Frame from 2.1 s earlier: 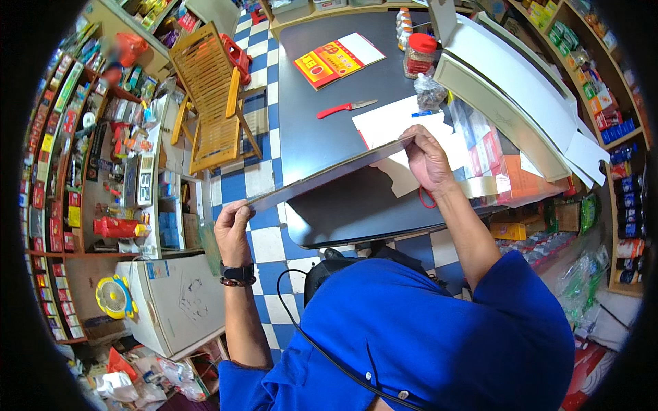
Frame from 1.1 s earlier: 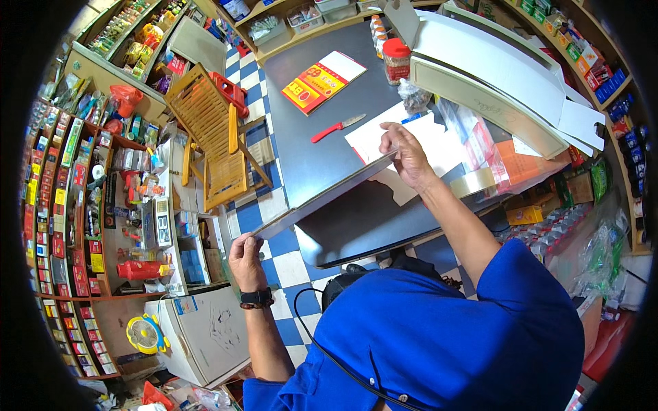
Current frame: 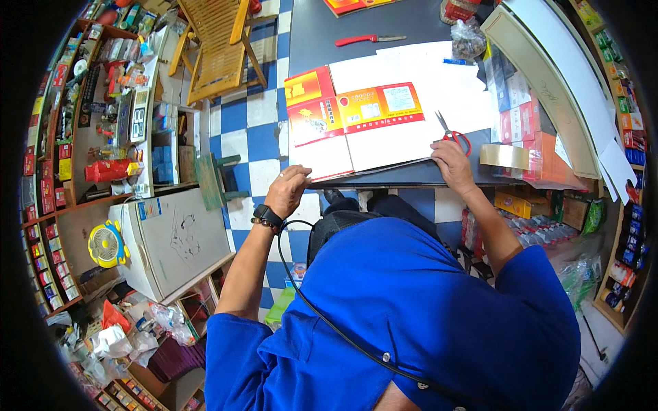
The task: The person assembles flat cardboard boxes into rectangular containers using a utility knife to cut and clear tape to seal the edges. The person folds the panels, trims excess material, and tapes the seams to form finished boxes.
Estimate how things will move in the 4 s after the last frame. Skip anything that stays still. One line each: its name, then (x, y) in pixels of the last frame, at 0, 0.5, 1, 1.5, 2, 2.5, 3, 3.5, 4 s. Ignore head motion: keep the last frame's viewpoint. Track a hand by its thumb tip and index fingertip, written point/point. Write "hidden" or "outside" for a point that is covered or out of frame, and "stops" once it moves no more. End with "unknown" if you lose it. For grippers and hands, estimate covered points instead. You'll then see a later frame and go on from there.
left hand: (307, 180)/(307, 178) (320, 186)/(322, 181) (326, 178)/(326, 180) (328, 170)/(321, 172) (316, 158)/(313, 152) (386, 185)/(392, 153) (388, 188)/(394, 153) (351, 189)/(363, 159) (350, 189)/(361, 161)
right hand: (437, 156)/(437, 153) (415, 170)/(413, 162) (398, 162)/(400, 158) (395, 162)/(400, 160) (415, 120)/(418, 118) (426, 152)/(432, 150) (399, 131)/(401, 115) (397, 131)/(401, 109) (395, 135)/(401, 113)

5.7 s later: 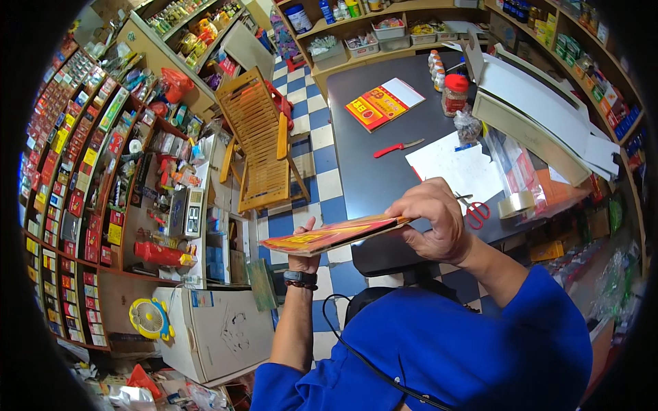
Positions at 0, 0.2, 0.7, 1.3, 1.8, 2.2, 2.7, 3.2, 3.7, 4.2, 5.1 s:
large red, yellow and white flattened cardboard box: (339, 233) (334, 237) (340, 242) (347, 183) (367, 201) (378, 205) (383, 215) (373, 211) (395, 239) (384, 219) (397, 205)
left hand: (302, 233)/(303, 231) (298, 232)/(304, 233) (287, 229)/(295, 225) (245, 225)/(248, 207) (311, 243)/(303, 209) (347, 249)/(338, 206) (340, 226)/(349, 206) (325, 223)/(333, 205) (346, 240)/(354, 229) (302, 212)/(287, 181) (352, 220)/(354, 206)
right hand: (393, 226)/(402, 211) (377, 248)/(390, 244) (377, 258)/(423, 232) (433, 171)/(426, 151) (429, 171)/(421, 165) (421, 181)/(413, 180) (431, 191)/(423, 189) (426, 187)/(430, 151) (430, 196)/(421, 196) (466, 175)/(461, 160) (484, 230)/(483, 221)

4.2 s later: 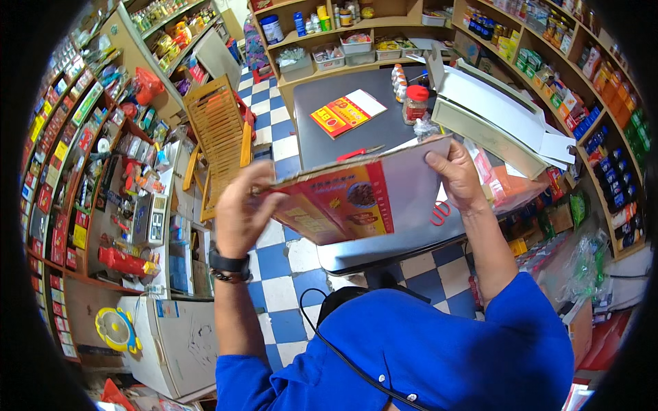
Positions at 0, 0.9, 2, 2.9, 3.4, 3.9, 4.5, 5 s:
large red, yellow and white flattened cardboard box: (355, 197) (360, 204) (354, 213) (354, 213) (354, 213) (354, 213) (353, 224) (353, 247)
roll of clear tape: (475, 197) (475, 197) (473, 203) (420, 236) (330, 261) (319, 291) (287, 290) (276, 320)
left hand: (278, 196)/(265, 165) (317, 220)/(318, 206) (486, 196)/(479, 189) (432, 215)/(422, 215) (342, 267)/(320, 253) (318, 274)/(318, 274) (281, 276)/(279, 278) (268, 308)/(268, 311)
right hand: (426, 157)/(421, 145) (446, 220)/(444, 214) (506, 199)/(507, 191) (449, 199)/(445, 202) (357, 198)/(357, 203) (338, 216)/(337, 219) (367, 183)/(373, 170) (360, 204)/(369, 193)

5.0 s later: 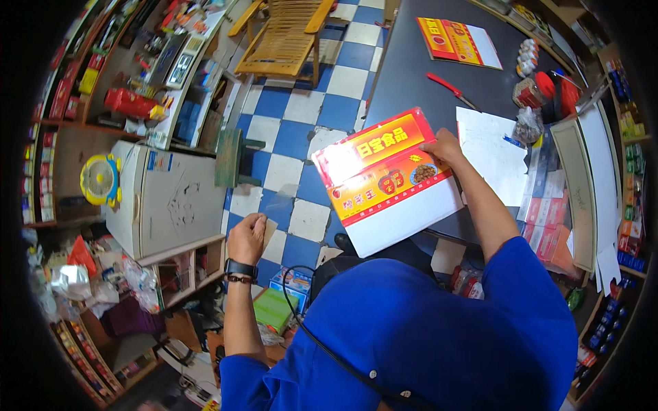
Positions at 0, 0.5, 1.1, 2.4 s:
large red, yellow and white flattened cardboard box: (387, 182) (390, 179) (441, 167) (390, 152)
roll of clear tape: (266, 232) (264, 252) (263, 250) (257, 241)
left hand: (263, 218)/(261, 219) (258, 238)/(258, 236) (259, 235)/(259, 233) (252, 220)/(258, 221)
right hand: (422, 146)/(436, 140) (436, 144)/(438, 148) (405, 98)/(397, 92) (293, 198)/(295, 207)

